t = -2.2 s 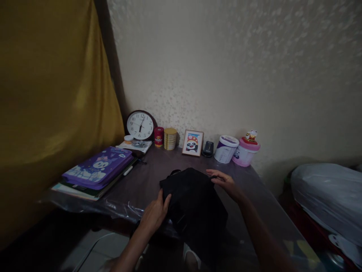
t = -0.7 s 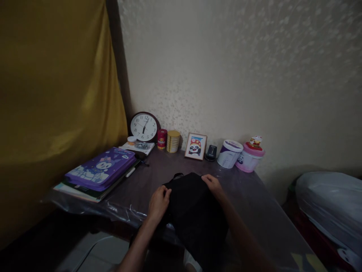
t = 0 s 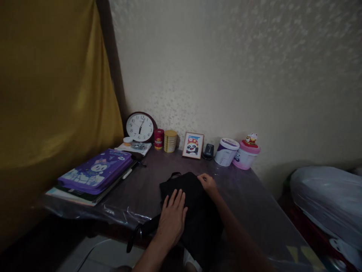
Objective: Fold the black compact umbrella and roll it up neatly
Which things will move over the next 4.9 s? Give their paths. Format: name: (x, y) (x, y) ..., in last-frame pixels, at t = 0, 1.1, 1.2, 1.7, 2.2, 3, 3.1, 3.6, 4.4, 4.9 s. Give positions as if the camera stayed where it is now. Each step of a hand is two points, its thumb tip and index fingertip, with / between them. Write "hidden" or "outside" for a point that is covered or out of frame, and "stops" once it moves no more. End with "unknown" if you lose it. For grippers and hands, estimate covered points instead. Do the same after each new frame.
left hand: (186, 208)/(187, 194) (175, 201)/(175, 193) (175, 201)/(175, 193) (175, 200)/(175, 193) (173, 200)/(177, 194) (169, 190)/(169, 195) (169, 190)/(168, 198) (168, 191)/(167, 198) (168, 191)/(167, 199) (166, 190)/(167, 196)
right hand: (199, 176)/(198, 177) (226, 206)/(218, 197) (225, 207)/(218, 200) (221, 199)/(218, 199) (206, 179)/(203, 178) (196, 177)/(196, 177) (197, 177)/(196, 176) (200, 175)/(199, 180) (197, 174)/(195, 175) (193, 175)/(192, 175)

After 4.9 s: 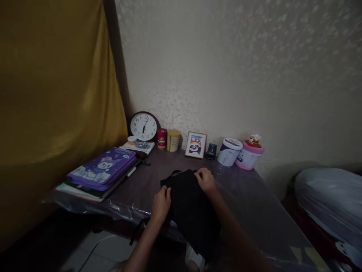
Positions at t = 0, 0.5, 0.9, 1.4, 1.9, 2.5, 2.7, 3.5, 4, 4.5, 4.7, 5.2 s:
left hand: (169, 188)/(170, 194) (168, 189)/(168, 193) (183, 199)/(183, 190) (181, 198)/(178, 189) (178, 196)/(178, 190) (176, 195)/(179, 192) (175, 197)/(180, 195) (175, 195)/(170, 181) (175, 197)/(176, 191) (174, 196)/(174, 193) (174, 197)/(174, 193) (173, 197)/(172, 197)
right hand: (195, 174)/(195, 174) (194, 180)/(191, 180) (192, 179)/(191, 182) (222, 196)/(214, 191) (221, 203)/(215, 197) (210, 184)/(208, 181) (205, 179)/(203, 175) (197, 177)/(197, 178) (200, 173)/(199, 174) (207, 178)/(204, 178) (212, 184)/(211, 186) (223, 207)/(216, 200)

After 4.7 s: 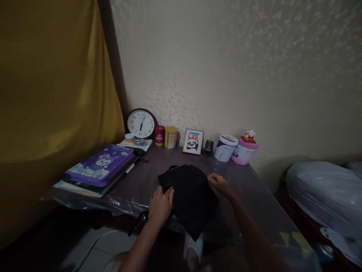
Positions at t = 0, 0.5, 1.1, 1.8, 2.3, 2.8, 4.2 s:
left hand: (173, 191)/(172, 188) (172, 191)/(171, 191) (172, 190)/(169, 193) (171, 189)/(169, 193) (170, 190)/(170, 194) (173, 190)/(170, 194) (170, 191)/(169, 196)
right hand: (209, 178)/(208, 180) (220, 199)/(213, 193) (222, 204)/(211, 195) (212, 185)/(211, 185) (202, 173)/(203, 173) (197, 172)/(197, 172) (200, 168)/(199, 172)

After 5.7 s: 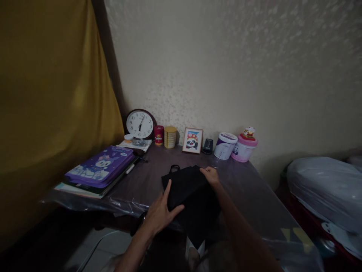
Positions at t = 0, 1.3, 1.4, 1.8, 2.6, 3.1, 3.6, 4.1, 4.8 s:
left hand: (179, 201)/(170, 180) (190, 204)/(194, 191) (187, 203)/(189, 188) (179, 203)/(178, 186) (178, 200)/(175, 185) (178, 196)/(175, 182) (178, 196)/(174, 183) (176, 193)/(176, 184) (173, 198)/(169, 180)
right hand: (201, 169)/(204, 174) (202, 169)/(205, 176) (202, 170)/(205, 176) (202, 170)/(202, 173) (210, 175)/(208, 172) (210, 216)/(199, 200) (212, 206)/(203, 204) (205, 189)/(198, 187) (186, 178)/(185, 178)

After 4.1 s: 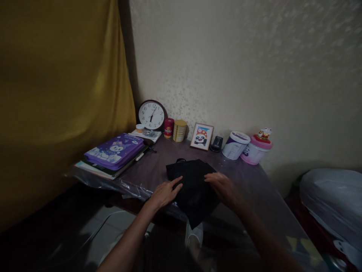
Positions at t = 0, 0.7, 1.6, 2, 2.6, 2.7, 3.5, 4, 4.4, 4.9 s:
black compact umbrella: (193, 187) (192, 189) (194, 189) (194, 189) (194, 192) (194, 191) (191, 183) (188, 179) (187, 179) (191, 186)
left hand: (182, 185)/(182, 177) (179, 190)/(176, 172) (181, 188)/(183, 179) (180, 188)/(184, 180) (185, 196)/(184, 182) (184, 194)/(182, 182) (179, 182)/(176, 175) (177, 180)/(175, 173) (178, 181)/(176, 174) (178, 185)/(181, 179)
right hand: (211, 185)/(205, 182) (193, 172)/(192, 172) (205, 176)/(207, 166) (213, 169)/(210, 173) (211, 166)/(209, 171) (216, 165)/(211, 170) (218, 192)/(205, 183) (210, 193)/(202, 193) (207, 184)/(202, 183) (198, 173)/(194, 174)

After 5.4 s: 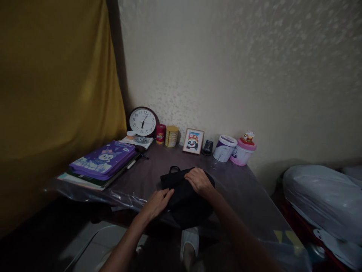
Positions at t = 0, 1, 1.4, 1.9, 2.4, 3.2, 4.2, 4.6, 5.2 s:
black compact umbrella: (188, 196) (189, 193) (188, 196) (189, 198) (189, 197) (190, 196) (185, 182) (185, 182) (185, 185)
left hand: (174, 190)/(174, 200) (173, 189)/(173, 200) (173, 190)/(172, 199) (173, 191)/(173, 198) (179, 204)/(176, 183) (181, 201)/(178, 186) (174, 185)/(169, 177) (174, 186)/(169, 177) (178, 192)/(174, 180)
right hand: (187, 179)/(185, 179) (209, 173)/(209, 176) (203, 174)/(205, 177) (203, 175)/(205, 180) (205, 175)/(206, 180) (206, 170)/(206, 178) (208, 189)/(205, 185) (211, 183)/(212, 182) (207, 178)/(204, 177)

